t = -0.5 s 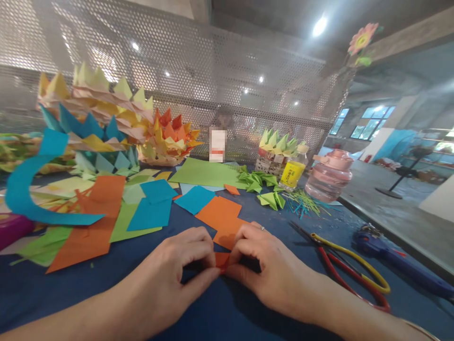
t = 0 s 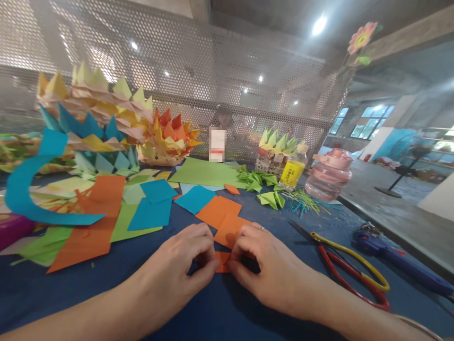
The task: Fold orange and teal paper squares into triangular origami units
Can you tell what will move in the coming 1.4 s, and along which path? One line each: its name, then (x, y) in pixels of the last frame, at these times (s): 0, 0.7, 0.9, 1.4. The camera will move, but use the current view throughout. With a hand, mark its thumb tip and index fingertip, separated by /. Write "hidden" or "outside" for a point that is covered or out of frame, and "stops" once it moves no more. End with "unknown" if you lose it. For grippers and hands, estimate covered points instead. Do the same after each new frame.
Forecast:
left hand: (210, 257)/(205, 271) (208, 257)/(220, 266) (197, 273)/(221, 282) (192, 288)/(218, 289)
right hand: (233, 261)/(237, 270) (235, 264)/(232, 254) (238, 264)/(229, 255) (236, 261)/(222, 257)

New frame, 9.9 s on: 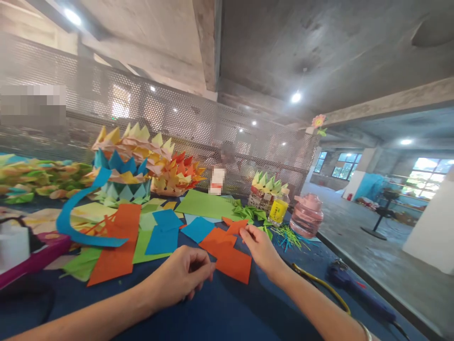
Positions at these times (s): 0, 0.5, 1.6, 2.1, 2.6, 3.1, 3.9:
orange folded paper unit: (237, 227) (228, 217) (220, 223) stops
orange paper square: (234, 263) (234, 263) (222, 251) (205, 237) (206, 238) (204, 242) (205, 245)
right hand: (238, 228)/(239, 238) (229, 216)/(231, 210) (219, 241)/(220, 241) (223, 235)/(219, 222) (210, 240)/(217, 240) (211, 239)/(219, 236) (211, 238)/(212, 243)

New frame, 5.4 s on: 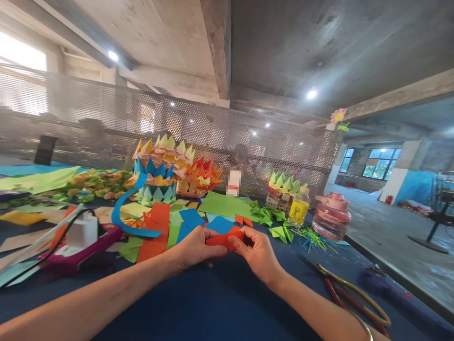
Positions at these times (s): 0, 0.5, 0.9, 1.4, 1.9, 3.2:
right hand: (228, 238)/(236, 247) (223, 247)/(222, 244) (228, 241)/(232, 246) (233, 234)/(237, 245) (223, 250)/(225, 254) (227, 243)/(229, 244)

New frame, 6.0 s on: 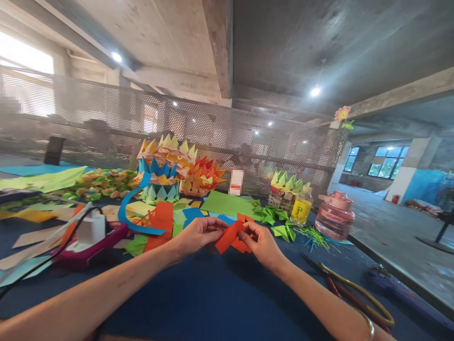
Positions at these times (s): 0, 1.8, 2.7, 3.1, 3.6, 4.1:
orange paper square: (230, 237) (226, 241) (230, 266) stops
left hand: (227, 231)/(229, 229) (226, 236)/(227, 232) (223, 286)/(229, 285) (223, 283)/(229, 284) (224, 278)/(232, 276) (226, 274)/(231, 284)
right hand: (235, 231)/(235, 234) (231, 245)/(226, 252) (237, 285)/(242, 281) (237, 279)/(246, 281) (240, 279)/(246, 281) (242, 278)/(246, 280)

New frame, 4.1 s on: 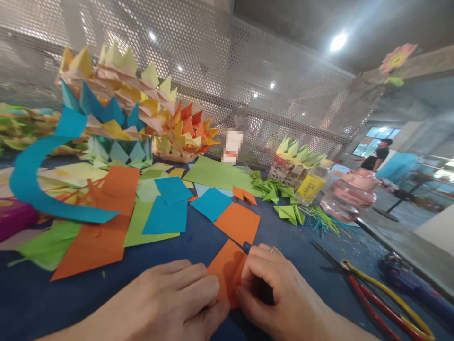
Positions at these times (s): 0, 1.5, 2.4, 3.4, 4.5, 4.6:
orange paper square: (228, 272) (229, 287) (233, 296) (234, 296) (223, 292) (223, 293)
left hand: (222, 306)/(229, 310) (208, 283)/(211, 310) (222, 301)/(214, 320) (217, 300)/(218, 332) outside/(226, 332) outside/(226, 335)
right hand: (244, 287)/(253, 297) (251, 286)/(242, 306) (266, 325)/outside (265, 337)/outside (231, 297)/(240, 286) (233, 283)/(237, 271)

